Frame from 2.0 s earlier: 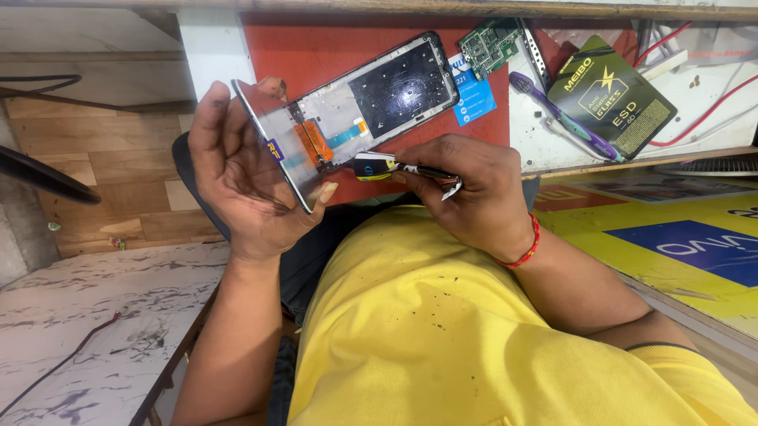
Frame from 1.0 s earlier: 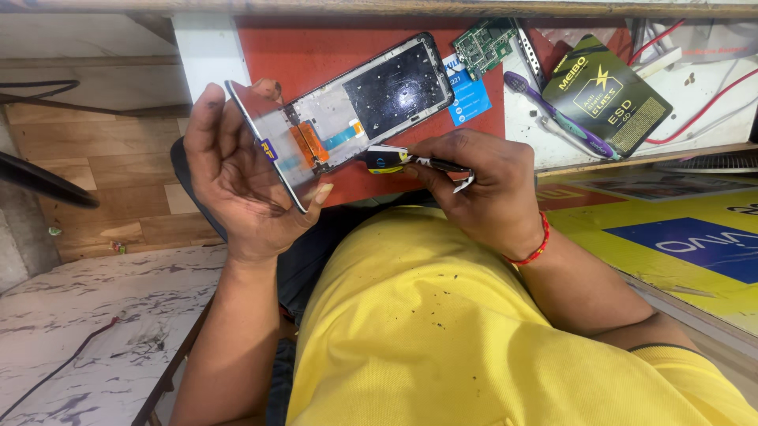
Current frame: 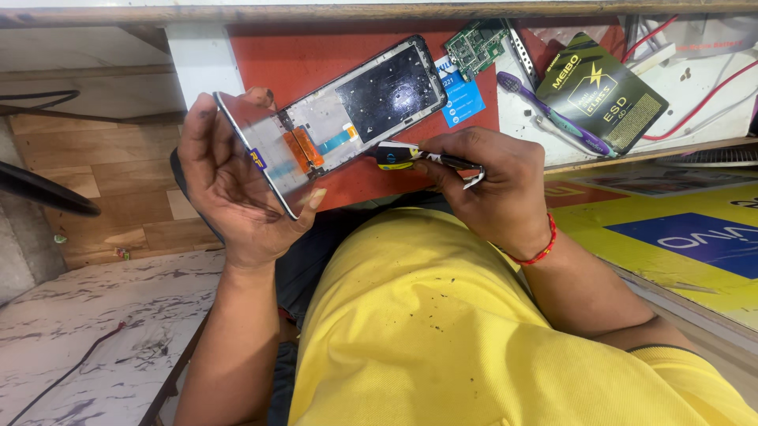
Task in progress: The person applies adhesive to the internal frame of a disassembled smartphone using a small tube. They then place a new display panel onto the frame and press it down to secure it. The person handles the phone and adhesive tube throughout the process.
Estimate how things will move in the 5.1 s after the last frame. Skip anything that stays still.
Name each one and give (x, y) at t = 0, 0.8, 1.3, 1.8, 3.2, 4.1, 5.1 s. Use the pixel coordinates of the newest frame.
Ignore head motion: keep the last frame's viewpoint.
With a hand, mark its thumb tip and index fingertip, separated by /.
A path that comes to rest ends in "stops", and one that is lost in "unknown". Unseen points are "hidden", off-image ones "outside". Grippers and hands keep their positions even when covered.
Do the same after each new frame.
black and yellow adhesive tube: (422, 156) (436, 150) (445, 148) (455, 144) (488, 130) (503, 126) (512, 37)
black display panel with RF logo: (263, 153) (262, 153) (262, 154) (263, 154) (263, 155) (264, 154) (319, 147)
left hand: (322, 191)/(208, 110) (321, 192)/(208, 112) (320, 192)/(206, 112) (320, 193)/(206, 112) (322, 192)/(209, 114) (324, 193)/(211, 115) (339, 193)/(250, 106)
right hand: (426, 161)/(430, 146) (437, 153)/(441, 139) (444, 151)/(451, 138) (453, 147)/(459, 133) (482, 135)/(491, 121) (497, 129)/(511, 121) (529, 48)/(531, 27)

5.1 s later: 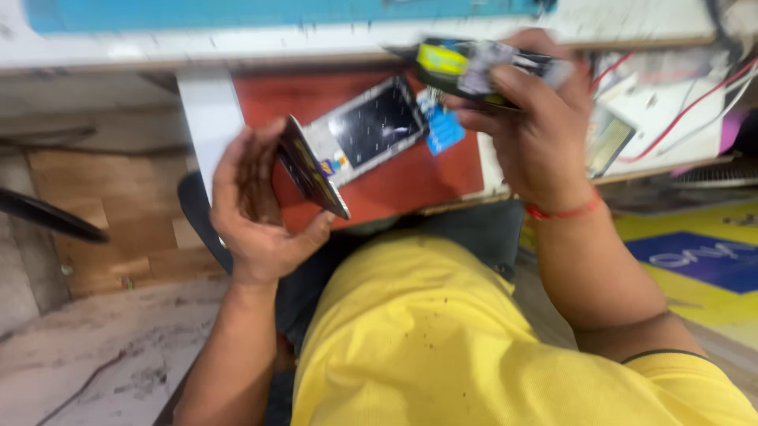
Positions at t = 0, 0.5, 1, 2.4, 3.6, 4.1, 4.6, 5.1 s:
black and yellow adhesive tube: (480, 69) outside outside outside (211, 223) (230, 220) (232, 216) (235, 216)
black display panel with RF logo: (313, 169) (363, 168) (359, 153) (350, 149) stops
smartphone frame: (359, 133) (359, 133) (359, 133) (328, 143) (329, 158) (328, 154) stops
left hand: (332, 211)/(249, 134) (365, 206)/(334, 133) (361, 188)/(335, 113) outside (217, 219)/(201, 217) (234, 214)/(212, 213) (236, 213)/(214, 212) (239, 212)/(218, 209)
right hand: (500, 77)/(501, 58) outside unknown

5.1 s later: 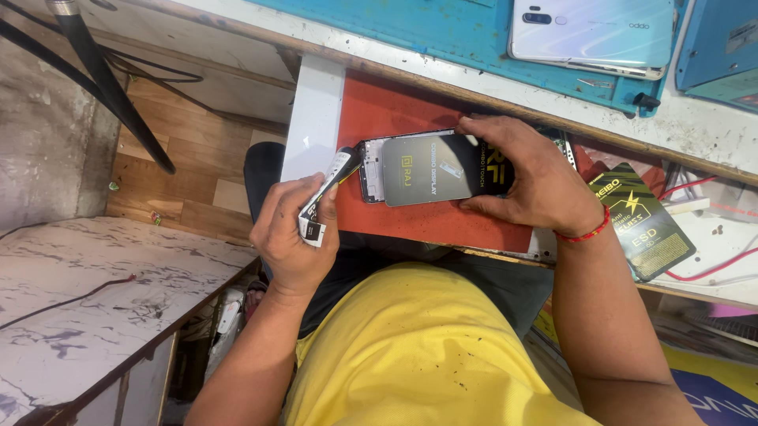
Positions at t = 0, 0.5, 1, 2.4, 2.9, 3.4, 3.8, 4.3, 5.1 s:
black and yellow adhesive tube: (327, 189) (328, 190) (330, 193) (332, 203) (332, 204) (331, 207) stops
left hand: (331, 188)/(318, 178) (331, 190)/(318, 182) (332, 191)/(318, 184) (336, 202)/(323, 195) (335, 203)/(322, 195) (335, 207)/(322, 198) (334, 208)/(323, 200) stops

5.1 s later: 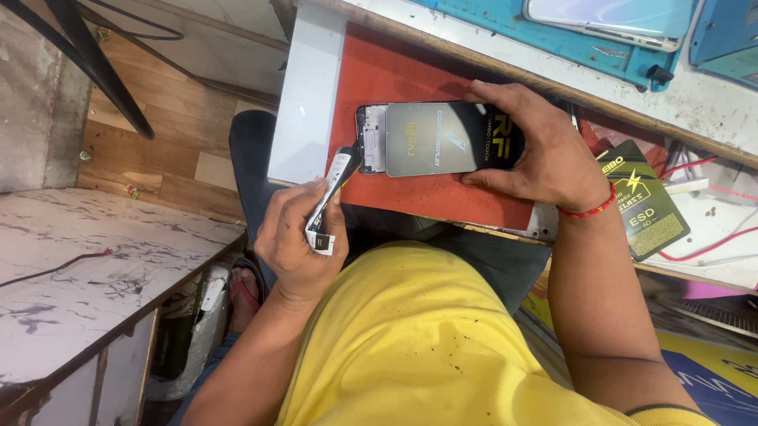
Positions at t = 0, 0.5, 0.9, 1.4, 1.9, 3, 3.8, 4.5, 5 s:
black and yellow adhesive tube: (329, 192) (327, 195) (326, 199) (328, 204) (328, 207) (329, 214) (331, 219) (333, 221) outside
left hand: (332, 194)/(321, 184) (332, 197)/(321, 186) (332, 200)/(321, 192) (333, 203)/(322, 195) (333, 208)/(323, 199) (334, 215)/(322, 205) (336, 217)/(325, 211) (336, 220)/(326, 212) outside

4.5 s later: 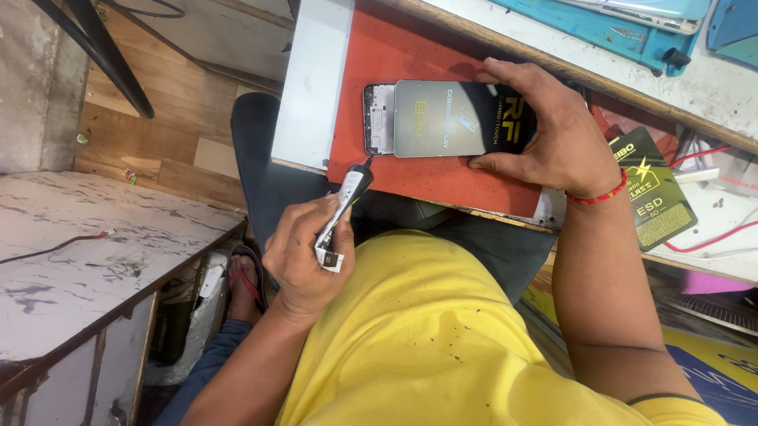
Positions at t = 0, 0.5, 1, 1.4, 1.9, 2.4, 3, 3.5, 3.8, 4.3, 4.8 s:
black and yellow adhesive tube: (340, 211) outside outside stops
black display panel with RF logo: (462, 118) (467, 131) (473, 126) (471, 125) (471, 126) (469, 124) (466, 123) (455, 126) (448, 130) stops
smartphone frame: (435, 118) (441, 132) (445, 127) (445, 126) (444, 128) (441, 126) (439, 125) (438, 127) (439, 131) stops
left hand: (341, 210)/(331, 201) outside outside (363, 113)/(385, 86) (349, 145)/(372, 120) (354, 180)/(368, 156) (382, 197)/(386, 161) (392, 207)/(376, 176) (402, 205)/(385, 159) (409, 205)/(386, 150) (400, 188)/(382, 144)
right hand: (474, 168)/(487, 62) (481, 177)/(494, 72) (484, 175)/(499, 70) (481, 172)/(497, 66) (480, 175)/(496, 67) (478, 174)/(497, 67) (474, 174)/(494, 67) (468, 173)/(472, 111) (467, 180)/(461, 126) (468, 178)/(457, 127) (467, 177)/(454, 126)

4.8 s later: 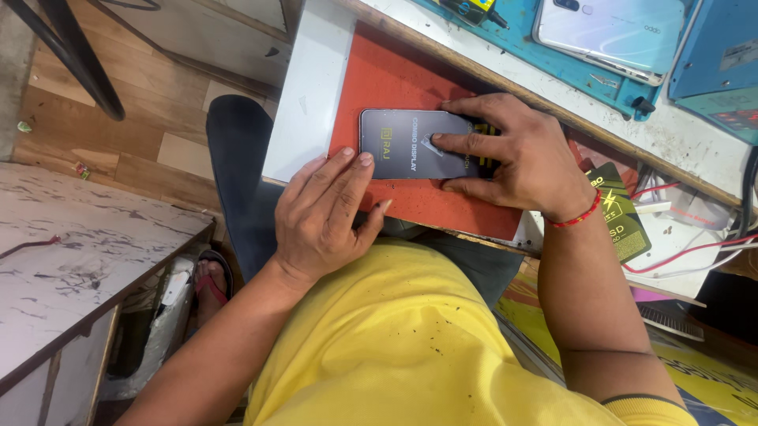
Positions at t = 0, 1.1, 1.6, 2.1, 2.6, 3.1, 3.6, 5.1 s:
black display panel with RF logo: (429, 146) (428, 144) (440, 166) (478, 167) (478, 164) (453, 204) (467, 174) (453, 227)
smartphone frame: (428, 146) (428, 144) (440, 157) (479, 159) (482, 153) (457, 201) (470, 175) (454, 224)
left hand: (385, 197)/(369, 154) (388, 184)/(371, 154) (410, 173)/(389, 155) (477, 173)/(478, 145) (475, 168)/(478, 143) (470, 190)/(477, 179) (475, 100)/(499, 97) (474, 224)/(455, 211)
right hand: (448, 189)/(438, 140) (443, 177)/(434, 139) (457, 176)/(456, 147) (486, 174)/(494, 144) (493, 169)/(508, 142) (539, 191)/(515, 163) (550, 147)/(558, 128) (495, 218)/(524, 207)

